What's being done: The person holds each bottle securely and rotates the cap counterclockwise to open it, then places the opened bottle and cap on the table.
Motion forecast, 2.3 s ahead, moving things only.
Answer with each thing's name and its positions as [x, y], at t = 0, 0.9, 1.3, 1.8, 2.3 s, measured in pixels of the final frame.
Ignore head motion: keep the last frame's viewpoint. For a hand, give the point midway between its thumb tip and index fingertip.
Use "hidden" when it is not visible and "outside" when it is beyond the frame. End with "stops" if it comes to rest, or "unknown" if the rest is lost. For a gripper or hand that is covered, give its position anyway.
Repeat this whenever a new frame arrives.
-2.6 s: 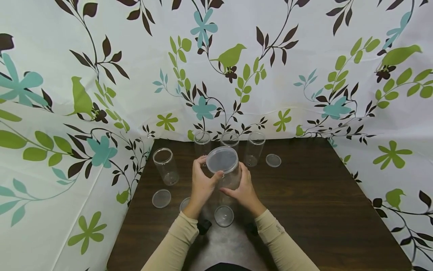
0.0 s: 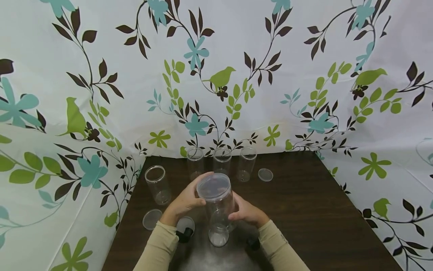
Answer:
clear plastic jar: [219, 207] [221, 193] [223, 193] [229, 189] [237, 187]
round translucent plastic lid: [214, 186] [203, 173] [191, 174] [193, 176] [199, 188]
left hand: [207, 186] [199, 175] [189, 172] [190, 175] [197, 186]
right hand: [221, 203] [220, 196] [225, 194] [232, 189] [239, 187]

